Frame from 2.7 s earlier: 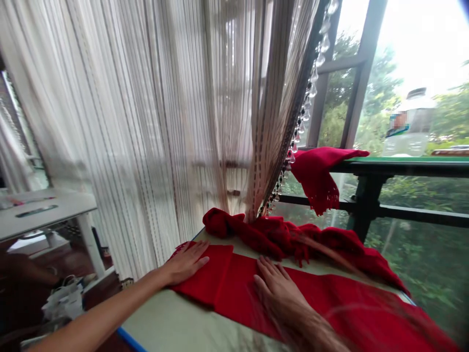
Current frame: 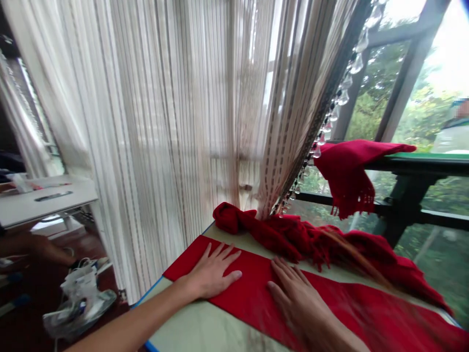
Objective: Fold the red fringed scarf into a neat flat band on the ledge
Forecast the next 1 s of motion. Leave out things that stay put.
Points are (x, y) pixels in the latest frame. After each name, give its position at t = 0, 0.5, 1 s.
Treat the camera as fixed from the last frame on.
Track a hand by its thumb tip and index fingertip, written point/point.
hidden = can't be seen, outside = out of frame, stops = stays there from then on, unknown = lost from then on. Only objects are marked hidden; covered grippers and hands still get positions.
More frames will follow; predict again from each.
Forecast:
red fringed scarf with white label: (265, 291) (266, 291) (282, 297)
right hand: (268, 283)/(270, 263) (267, 279)/(269, 258) (361, 292)/(355, 271)

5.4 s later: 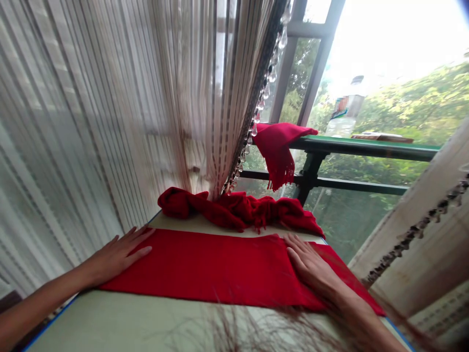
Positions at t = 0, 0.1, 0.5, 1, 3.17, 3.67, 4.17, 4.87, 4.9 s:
red fringed scarf with white label: (227, 267) (227, 267) (234, 269) (226, 266) (218, 264) (220, 262) (235, 263) (211, 264) (211, 264)
left hand: (146, 247)/(151, 230) (144, 243)/(148, 226) (187, 253)/(186, 233) (152, 245)/(157, 230) unknown
right hand: (287, 250)/(283, 238) (287, 251)/(283, 238) (287, 252)/(284, 239) (287, 251)/(284, 238) (236, 252)/(238, 237) (289, 251)/(287, 238) (311, 246)/(302, 233) (307, 253)/(298, 241) (307, 253)/(298, 241)

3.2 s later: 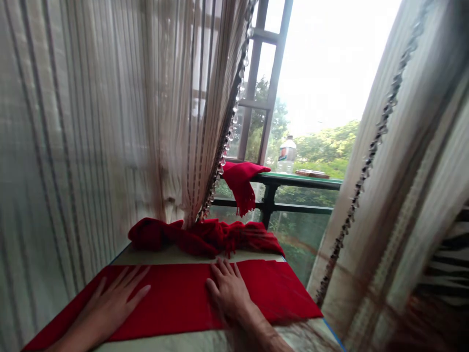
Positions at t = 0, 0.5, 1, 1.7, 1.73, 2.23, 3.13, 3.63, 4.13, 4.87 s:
red fringed scarf with white label: (191, 297) (194, 295) (209, 294) (185, 298) (184, 299) (188, 297) (211, 291) (207, 294) (208, 294) (209, 300)
right hand: (209, 281)/(211, 265) (256, 274)/(255, 262) (273, 267)/(268, 256) (271, 274)/(265, 264) (270, 274)/(265, 264) (271, 275)/(265, 264) (273, 278)/(268, 266) (272, 278)/(268, 265) (256, 279)/(255, 264) (255, 283)/(252, 268)

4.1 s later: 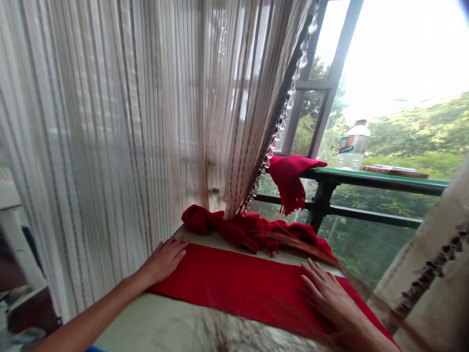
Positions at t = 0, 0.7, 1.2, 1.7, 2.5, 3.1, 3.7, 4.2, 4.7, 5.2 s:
red fringed scarf with white label: (249, 284) (250, 289) (247, 286) (250, 288) (254, 288) (233, 271) (232, 268) (228, 271) stops
left hand: (188, 251)/(191, 241) (177, 262)/(183, 248) (165, 246)/(171, 240) (182, 263)/(185, 247) (215, 254)/(218, 243) (304, 277)/(303, 257) (299, 302)/(296, 274) (302, 307)/(294, 274) stops

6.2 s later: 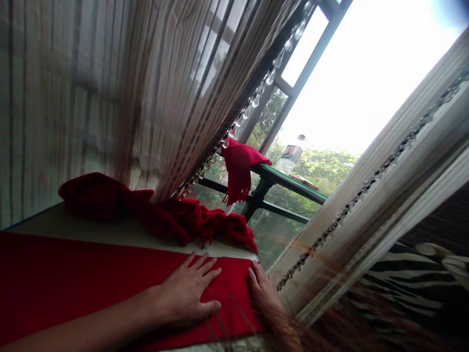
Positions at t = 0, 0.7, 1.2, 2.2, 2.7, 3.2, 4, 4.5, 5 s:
red fringed scarf with white label: (136, 274) (139, 275) (139, 284) (139, 278) (125, 284) (137, 302) (137, 294) (131, 291) (141, 295)
left hand: (223, 310)/(223, 272) (223, 310)/(226, 273) (227, 342)/(237, 295) (223, 304)/(222, 270) (224, 276)/(225, 262) (218, 245)/(221, 246) (227, 301)/(216, 268) (202, 300)/(197, 268) (153, 302)/(159, 263)
right hand: (250, 272)/(251, 262) (225, 279)/(229, 259) (231, 276)/(232, 260) (237, 274)/(238, 260) (238, 276)/(237, 263) (238, 277)/(236, 265) (270, 258)/(261, 254) (270, 260)/(262, 255) (264, 264)/(255, 257)

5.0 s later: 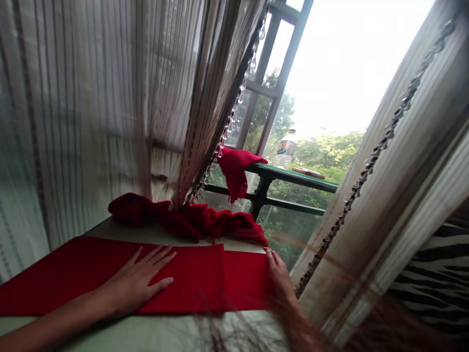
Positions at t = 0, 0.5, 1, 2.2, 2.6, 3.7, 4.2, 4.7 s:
red fringed scarf with white label: (165, 276) (159, 283) (169, 282) (174, 284) (182, 283) (186, 274) (185, 277) (182, 277)
left hand: (173, 279)/(177, 253) (134, 281)/(147, 252) (129, 283)/(144, 253) (171, 277)/(178, 250) (169, 276)/(176, 249) (173, 279)/(184, 253) (180, 280)/(182, 252) (157, 286)/(165, 253)
right hand: (268, 251)/(262, 247) (253, 262)/(250, 256) unknown

